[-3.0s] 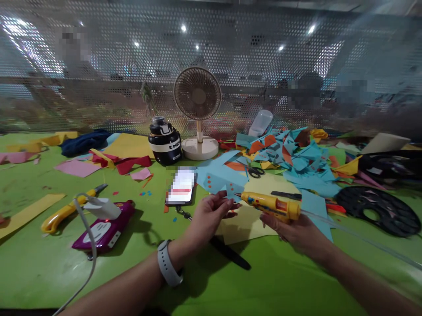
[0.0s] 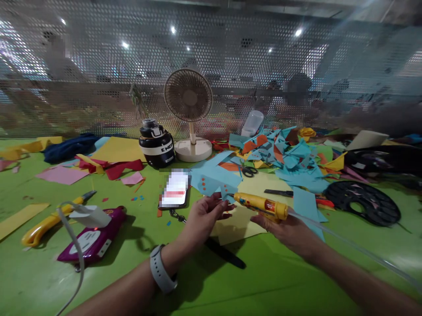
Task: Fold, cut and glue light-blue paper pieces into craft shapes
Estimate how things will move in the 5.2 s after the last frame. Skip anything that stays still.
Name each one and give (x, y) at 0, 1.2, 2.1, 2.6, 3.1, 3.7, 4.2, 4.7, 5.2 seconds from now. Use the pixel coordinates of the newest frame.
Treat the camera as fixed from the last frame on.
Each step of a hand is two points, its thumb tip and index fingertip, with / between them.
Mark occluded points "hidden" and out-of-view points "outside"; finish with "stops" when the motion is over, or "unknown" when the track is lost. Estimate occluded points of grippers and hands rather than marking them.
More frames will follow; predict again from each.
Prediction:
yellow hot glue gun: (267, 206) hidden (346, 204) (356, 214) stops

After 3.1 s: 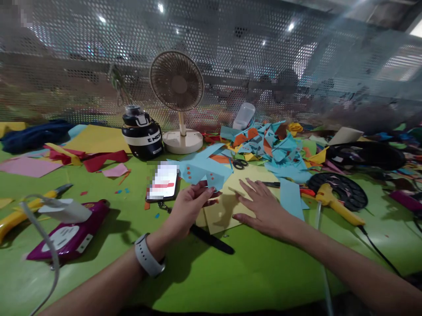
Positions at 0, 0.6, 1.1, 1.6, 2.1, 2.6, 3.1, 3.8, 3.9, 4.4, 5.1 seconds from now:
small light-blue paper shape with orange dots: (200, 176) (203, 176) (203, 177) (203, 177) (203, 177) (209, 181) (209, 189) (216, 184) (221, 178) (228, 170) (225, 173)
left hand: (219, 189)/(214, 186) (220, 191)/(216, 189) (221, 190)/(216, 188) (221, 191)/(217, 188) (222, 192)/(221, 188) (225, 195)/(224, 191) (227, 197)/(226, 197) (230, 201)/(224, 189) (230, 200)/(219, 185) (221, 191)/(220, 199) (211, 183)/(214, 187)
right hand: (235, 218)/(234, 195) (260, 173)/(233, 176) (230, 193)/(217, 180) (222, 202)/(216, 180) (219, 207)/(215, 182) (233, 184)/(233, 166) (231, 188)/(232, 170) (237, 182)/(238, 167) (241, 179)/(242, 165) (248, 173)/(249, 161) (244, 175)/(243, 166)

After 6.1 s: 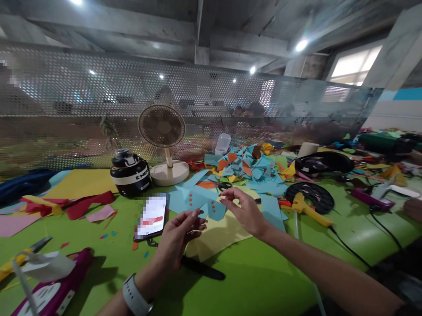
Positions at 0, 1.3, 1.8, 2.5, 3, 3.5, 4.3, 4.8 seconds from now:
small light-blue paper shape with orange dots: (204, 204) (196, 199) (202, 202) (252, 130) hidden hidden hidden hidden
large light-blue paper sheet: (185, 197) (185, 197) (185, 197) (185, 197) (185, 197) (185, 197) (204, 166) (219, 219)
left hand: (200, 212)/(201, 214) (203, 216)/(201, 213) (209, 222)/(208, 220) (209, 220)/(209, 226) (209, 222)/(210, 225) (225, 254)/(222, 261) (223, 250)/(222, 258) (202, 216)/(211, 218)
right hand: (221, 199)/(220, 196) (338, 140)/(326, 154) (230, 203)/(229, 197) (254, 139)/(256, 142) (244, 183)/(252, 192) (226, 209)/(224, 209) (230, 163)/(229, 166) (258, 223)/(249, 219)

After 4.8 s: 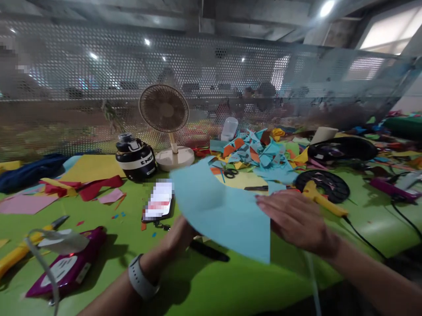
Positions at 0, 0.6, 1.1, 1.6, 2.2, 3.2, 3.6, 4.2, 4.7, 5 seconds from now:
large light-blue paper sheet: (224, 209) (246, 248) (241, 231) (283, 173) (287, 176) (270, 174) (234, 221) (223, 213) (220, 207) (228, 204)
left hand: (207, 202)/(216, 205) (212, 220)/(212, 218) (226, 234)/(229, 233) (208, 234)/(208, 238) (217, 226)/(218, 201) (219, 230)/(217, 208) (186, 194)/(185, 184) (224, 252)/(227, 245) (231, 235)/(213, 240) (228, 224)/(219, 222)
right hand: (266, 212)/(257, 208) (278, 236)/(254, 236) (279, 224)/(262, 222) (295, 186)/(296, 197) (283, 192)/(280, 191) (275, 192)/(272, 192) (264, 217)/(249, 216) (263, 222)/(240, 221) (249, 219)/(243, 214) (241, 211)/(243, 215)

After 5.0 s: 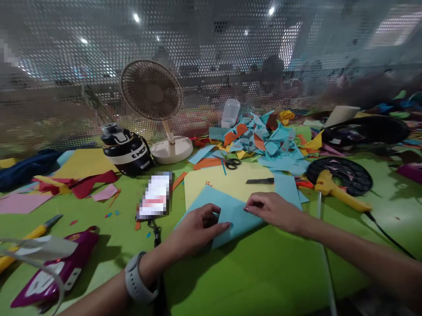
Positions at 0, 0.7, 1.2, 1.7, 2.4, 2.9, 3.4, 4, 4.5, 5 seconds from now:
large light-blue paper sheet: (223, 216) (221, 210) (211, 212) (205, 210) stops
left hand: (229, 225)/(220, 221) (214, 225)/(220, 203) (213, 272)/(217, 218) (234, 275)/(231, 217) (227, 275)/(231, 223) (228, 266)/(229, 218) (223, 262)/(227, 222) stops
right hand: (244, 208)/(246, 212) (245, 202)/(240, 198) (238, 199)/(231, 194) (238, 205)/(229, 197) (240, 251)/(227, 213) (240, 248)/(227, 210) (245, 266)/(228, 219) (245, 265)/(228, 219) (244, 261)/(227, 219) (244, 260)/(227, 218)

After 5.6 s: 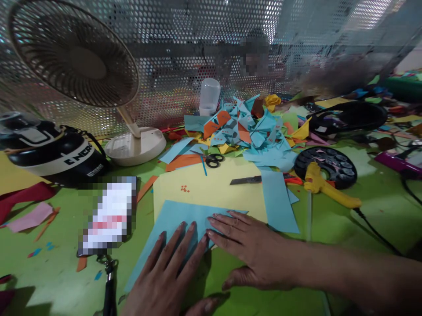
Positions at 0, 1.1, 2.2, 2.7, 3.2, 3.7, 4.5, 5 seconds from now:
large light-blue paper sheet: (183, 228) (181, 227) (181, 243) (179, 244) (185, 240) (202, 210) (210, 177) (176, 190)
left hand: (205, 293)/(211, 241) (211, 300)/(212, 240) outside/(168, 289) outside/(167, 296) outside/(168, 288) (178, 278)/(181, 224) (172, 210)/(181, 207) (174, 203)/(174, 195)
right hand: (229, 294)/(209, 235) (227, 292)/(208, 235) (246, 257)/(236, 203) outside/(191, 255) (245, 238)/(241, 203) (230, 236)/(228, 207) (239, 203)/(247, 196) (230, 176)/(232, 181)

